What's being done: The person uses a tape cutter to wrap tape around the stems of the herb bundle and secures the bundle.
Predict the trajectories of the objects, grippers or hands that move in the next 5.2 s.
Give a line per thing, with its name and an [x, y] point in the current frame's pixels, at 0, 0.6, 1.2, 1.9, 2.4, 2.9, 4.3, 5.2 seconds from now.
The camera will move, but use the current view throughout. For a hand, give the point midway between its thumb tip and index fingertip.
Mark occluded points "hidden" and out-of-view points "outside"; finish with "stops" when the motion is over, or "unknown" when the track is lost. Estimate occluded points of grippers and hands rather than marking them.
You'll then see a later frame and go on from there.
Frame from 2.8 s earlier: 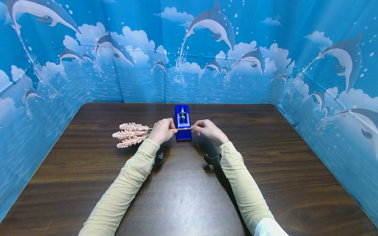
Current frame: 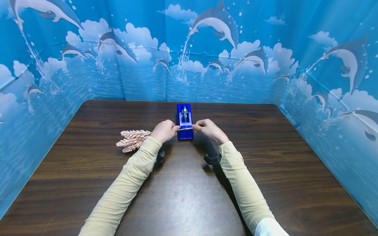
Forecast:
pale pink herb bundle: [144, 136] [145, 130] [143, 131] [145, 133] [146, 128] [146, 131] [144, 137] [138, 132]
right hand: [190, 129] [191, 130] [190, 130] [191, 129] [190, 130] [189, 133] [187, 137] [185, 125]

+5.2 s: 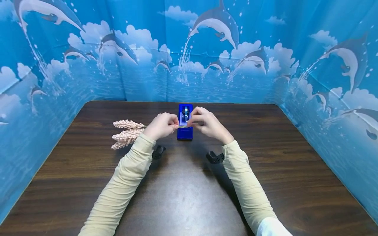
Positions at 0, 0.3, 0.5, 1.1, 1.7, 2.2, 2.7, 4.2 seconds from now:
pale pink herb bundle: [139, 132] [138, 131] [137, 130] [137, 127] [138, 129] [136, 134] [135, 132] [165, 116]
left hand: [173, 127] [172, 127] [171, 127] [172, 126] [172, 128] [172, 128] [171, 127] [164, 126]
right hand: [186, 126] [184, 125] [184, 127] [183, 127] [182, 127] [182, 127] [180, 127] [163, 147]

